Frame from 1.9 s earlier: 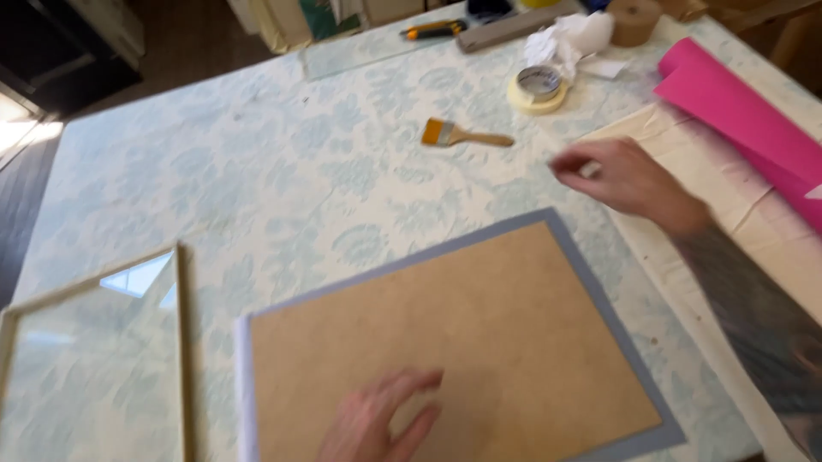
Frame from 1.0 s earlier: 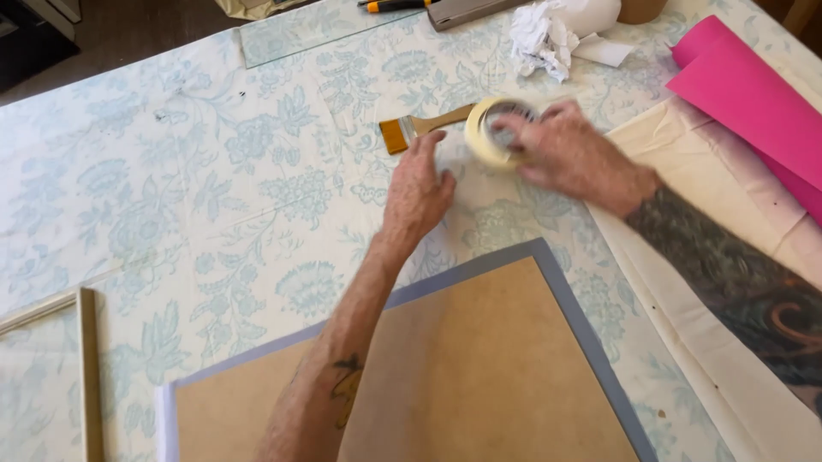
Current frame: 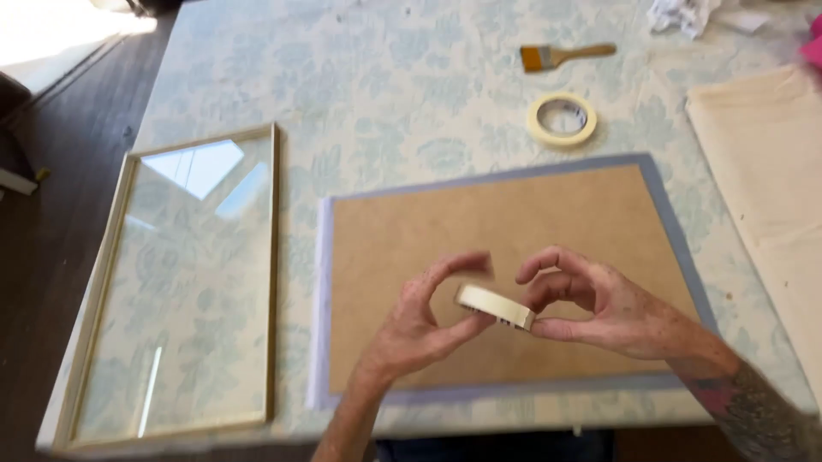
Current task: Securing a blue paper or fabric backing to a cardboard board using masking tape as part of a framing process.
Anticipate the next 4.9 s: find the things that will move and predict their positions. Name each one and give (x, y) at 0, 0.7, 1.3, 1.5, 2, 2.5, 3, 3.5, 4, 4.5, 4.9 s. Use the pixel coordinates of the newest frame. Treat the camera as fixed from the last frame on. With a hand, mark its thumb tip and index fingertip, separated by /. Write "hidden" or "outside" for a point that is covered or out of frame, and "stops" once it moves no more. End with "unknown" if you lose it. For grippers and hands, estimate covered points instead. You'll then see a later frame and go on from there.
nearly empty masking tape roll: (495, 307) (462, 388) (463, 367) (463, 355) (475, 360) (473, 361) (478, 350) (483, 338) (466, 270) stops
short strip of masking tape: hidden hidden (519, 370) (523, 392) (526, 370) (532, 349) (524, 344) (526, 328) (556, 354) (555, 414) (519, 433)
left hand: (485, 311)/(485, 251) (489, 418)/(485, 406) (491, 398)/(500, 349) (492, 386)/(510, 347) (500, 379)/(507, 361) (504, 360)/(506, 352) (507, 354)/(504, 356) (514, 328)/(510, 333) (503, 287)/(508, 281) (519, 395)/(527, 349) (514, 437)/(510, 434)
right hand: (536, 322)/(521, 270) (509, 391)/(508, 376) (541, 379)/(538, 378) (552, 405)/(553, 400) (544, 371)/(558, 368) (534, 354)/(549, 314) (517, 357)/(522, 327) (518, 331)/(523, 324) (558, 358)/(563, 356) (555, 419)/(557, 364) (529, 441)/(527, 432)

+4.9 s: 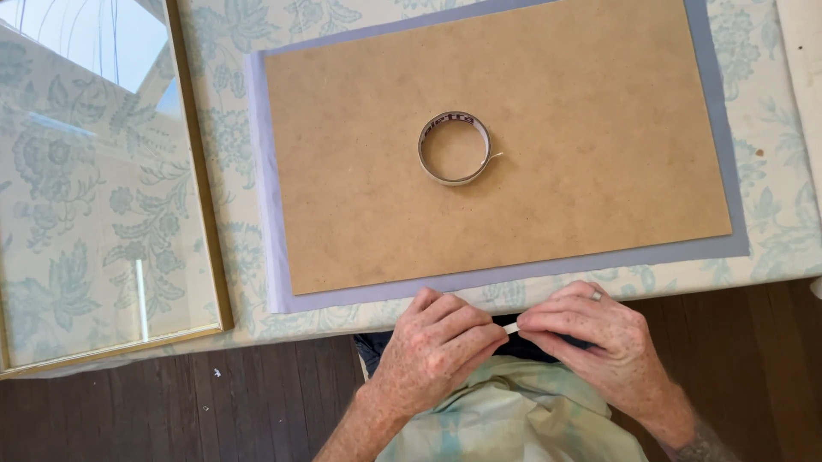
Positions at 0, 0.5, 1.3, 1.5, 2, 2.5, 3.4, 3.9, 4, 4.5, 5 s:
short strip of masking tape: (511, 329) (499, 300) (493, 298) (497, 296) (495, 294) (485, 293) (484, 291) (486, 290) (483, 292) (485, 291) (499, 288)
left hand: (506, 334)/(500, 330) (477, 303)/(479, 307) (451, 281)/(453, 290) (446, 289)/(453, 289) (456, 278)/(449, 293) (454, 269)/(449, 279) (453, 269)/(447, 279) (452, 268)/(448, 280) (451, 268)/(447, 281) (452, 270)/(447, 283) (492, 301)/(488, 272)
right hand: (522, 335)/(520, 327) (519, 309)/(505, 303) (522, 304)/(506, 299) (525, 304)/(507, 298) (520, 304)/(504, 295) (522, 299)/(502, 290) (529, 292)/(501, 285) stops

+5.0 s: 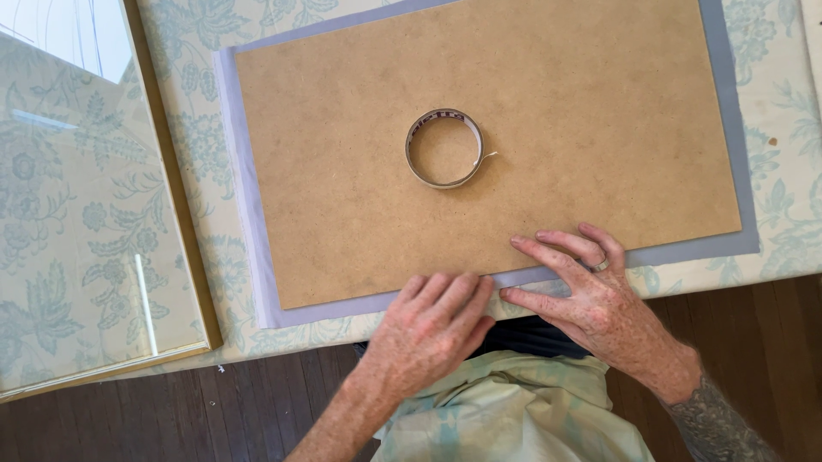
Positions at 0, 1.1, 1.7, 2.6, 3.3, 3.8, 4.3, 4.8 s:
short strip of masking tape: (497, 299) (507, 295) (504, 283) (497, 274) (495, 257) stops
left hand: (490, 313)/(485, 283) (501, 323)/(491, 284) (490, 286)/(491, 276) (486, 289)/(480, 278) (479, 271)/(471, 265) (476, 259)/(469, 261) stops
right hand: (528, 299)/(501, 292) (530, 296)/(514, 288) (519, 276)/(515, 276) (514, 270)/(517, 267) (507, 265)/(521, 259) (507, 262)/(521, 255) (511, 260)/(523, 254) (503, 258)/(524, 254)

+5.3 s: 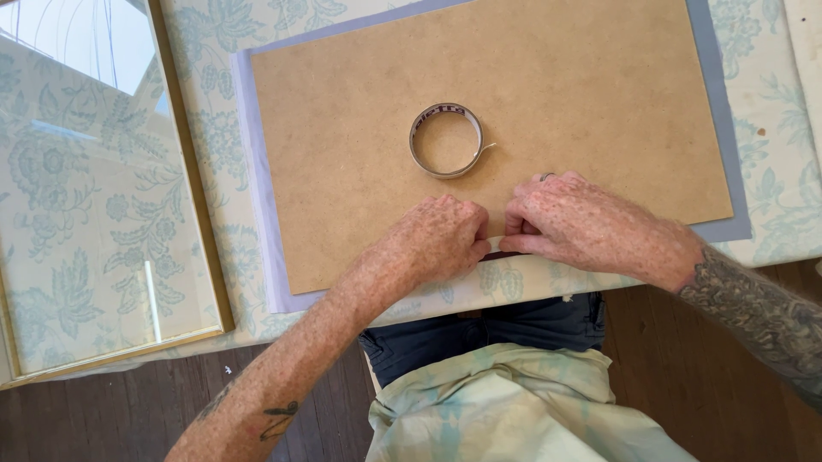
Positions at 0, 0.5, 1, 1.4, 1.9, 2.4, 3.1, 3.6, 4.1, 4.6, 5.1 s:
left hand: (483, 240)/(473, 246) (483, 242)/(473, 246) (487, 242)/(476, 237) (481, 241)/(463, 250) (476, 249)/(451, 257) (468, 245)/(444, 231) (519, 301)/(479, 240) outside/(721, 313) (471, 205)/(470, 146) (474, 180)/(480, 145) (484, 158)/(491, 150)
right hand: (504, 246)/(527, 246) (501, 244)/(529, 243) (501, 249)/(528, 241) (493, 252)/(525, 240) (512, 246)/(536, 224) (524, 237)/(537, 217) (554, 260)/(535, 233) (498, 299)/(453, 276) (532, 212)/(521, 155) (509, 160)/(503, 136) (509, 172)/(505, 137)

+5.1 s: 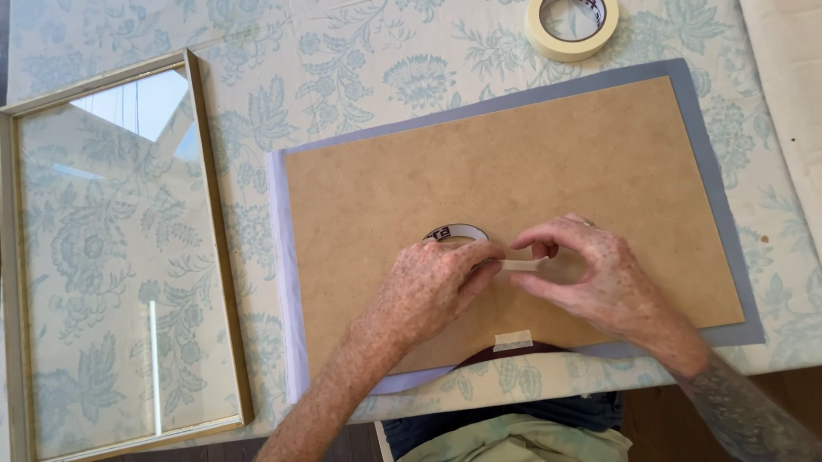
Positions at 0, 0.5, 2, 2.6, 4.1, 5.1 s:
nearly empty masking tape roll: (457, 246) (460, 265) (387, 236) stops
short strip of masking tape: (519, 264) (509, 264) (502, 197) (470, 69) (461, 101) (461, 105)
left hand: (495, 266)/(501, 255) (494, 267)/(493, 266) (484, 191)/(488, 214) (460, 69)/(456, 80) (442, 119)/(438, 119) (444, 123)/(439, 120)
right hand: (519, 278)/(515, 246) (503, 266)/(506, 258) (503, 194)/(494, 167) (482, 65)/(474, 58) (476, 92)/(474, 84) (476, 101)/(475, 96)

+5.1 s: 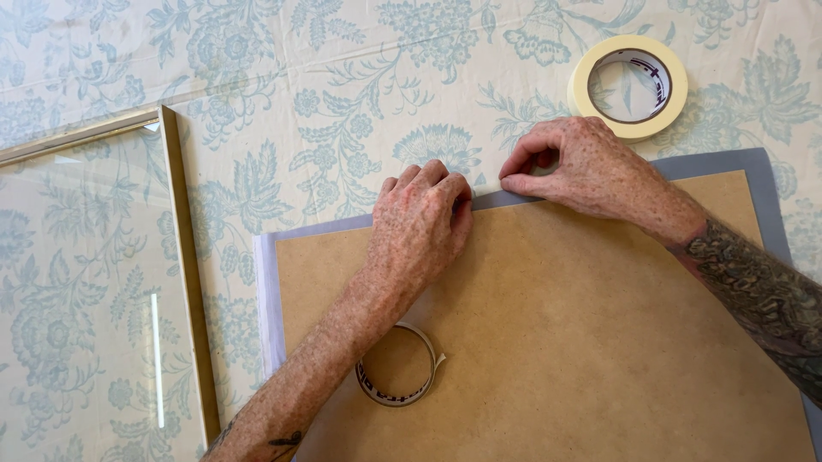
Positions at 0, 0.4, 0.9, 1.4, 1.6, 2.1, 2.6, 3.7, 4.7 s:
short strip of masking tape: (487, 189) (490, 187) (502, 185) (504, 189) (506, 183) (491, 185) (499, 200) (500, 219) (499, 222)
left hand: (464, 207)/(459, 202) (465, 212)/(476, 204) (498, 238)/(487, 202) (498, 237)/(486, 197) (492, 231)/(482, 196) (476, 204)/(481, 177) (484, 209)/(483, 203) (486, 222)/(481, 224) (483, 225)/(482, 227)
right hand: (505, 188)/(504, 179) (507, 189)/(506, 179) (521, 180)/(518, 168) (541, 207)/(519, 184) (541, 190)/(524, 174) (511, 196)/(504, 183) (506, 203)/(505, 198) (519, 213)/(517, 210) (526, 220)/(518, 215)

